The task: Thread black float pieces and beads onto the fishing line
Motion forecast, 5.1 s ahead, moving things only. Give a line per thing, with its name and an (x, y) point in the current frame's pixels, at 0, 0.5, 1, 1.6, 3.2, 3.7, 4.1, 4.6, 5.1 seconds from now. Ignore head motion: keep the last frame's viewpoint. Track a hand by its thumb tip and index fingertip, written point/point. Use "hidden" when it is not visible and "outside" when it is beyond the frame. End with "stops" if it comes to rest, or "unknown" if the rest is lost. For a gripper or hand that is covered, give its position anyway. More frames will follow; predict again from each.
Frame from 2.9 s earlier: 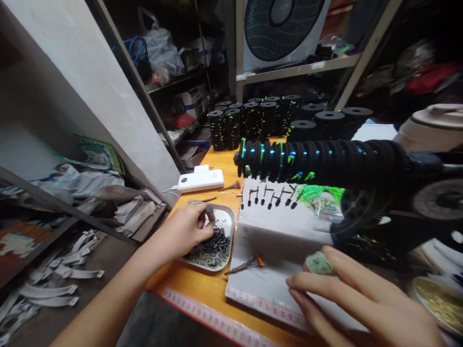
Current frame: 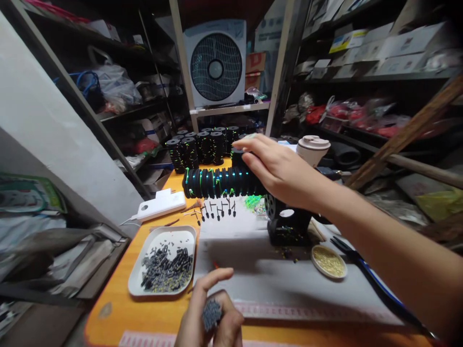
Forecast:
bundle of gray stopper beads: hidden hidden (168, 306) (220, 271) (198, 304) (190, 292) (184, 285) (178, 277) (198, 270)
right hand: (240, 161)/(230, 160) (230, 181)/(223, 171) (233, 310)/(229, 312) (240, 259)/(234, 269) (242, 269)/(230, 280) (241, 274)/(228, 283) (240, 286)/(232, 296) (242, 274)/(237, 285) (243, 268)/(238, 275)

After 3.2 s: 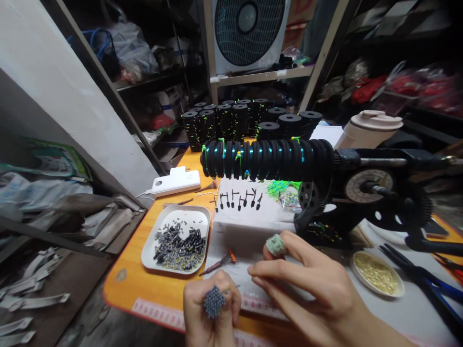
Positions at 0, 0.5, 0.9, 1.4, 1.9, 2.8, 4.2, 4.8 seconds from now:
bundle of gray stopper beads: (213, 302) (203, 283) (196, 272) (190, 261) (212, 256) (233, 284) (198, 276) (211, 279)
bundle of orange stopper beads: (231, 256) (231, 256) (231, 256) (231, 256) (233, 252) (249, 271) (214, 274) (228, 277)
right hand: (268, 268)/(252, 278) (267, 275)/(249, 282) (265, 288)/(254, 297) (269, 275)/(261, 286) (271, 269)/(265, 278) (265, 273)/(259, 282) (266, 265)/(255, 275) (261, 275)/(253, 284)

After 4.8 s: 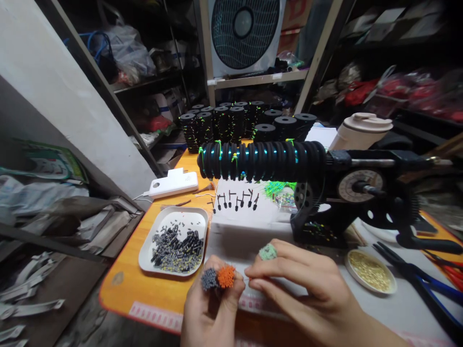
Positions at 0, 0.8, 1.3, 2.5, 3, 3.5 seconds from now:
bundle of gray stopper beads: (209, 280) (213, 264) (240, 266) (189, 289) (231, 274) (235, 274)
bundle of orange stopper beads: (226, 278) (249, 279) hidden (248, 278) stops
left hand: (244, 274)/(236, 277) (222, 265)/(231, 269) (251, 266)/(253, 280) (205, 278)/(213, 291) (246, 274)/(246, 281) (245, 269)/(252, 282)
right hand: (258, 275)/(250, 284) (263, 269)/(256, 278) (264, 269)/(254, 277) (266, 279)/(255, 288) (264, 268)/(257, 281) (266, 269)/(256, 280)

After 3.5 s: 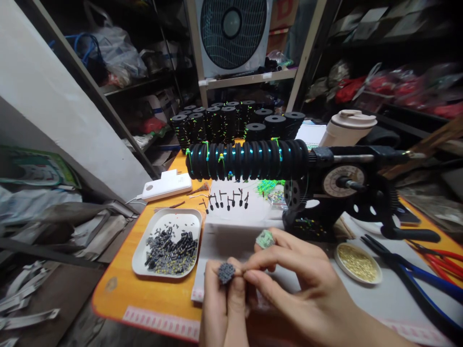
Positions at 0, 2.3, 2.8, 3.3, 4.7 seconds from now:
bundle of gray stopper beads: (226, 273) hidden hidden (182, 224) hidden
right hand: (254, 266)/(244, 278) (254, 320)/(226, 301) (268, 284)/(252, 274) unknown

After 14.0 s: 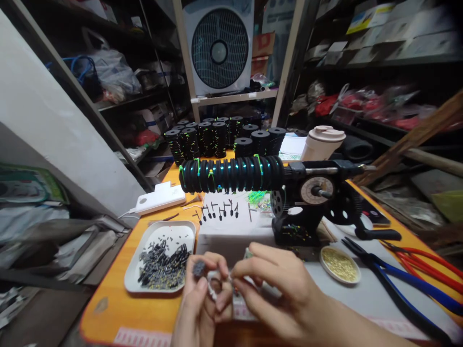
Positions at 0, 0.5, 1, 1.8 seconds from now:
bundle of gray stopper beads: (199, 269) (222, 275) (206, 280) (208, 282)
left hand: (208, 269)/(212, 270) (231, 274)/(238, 272) (213, 277)/(222, 296) (215, 279)/(221, 293)
right hand: (242, 280)/(233, 291) (233, 271)/(225, 278) (236, 273)/(229, 284) (233, 283)/(220, 285)

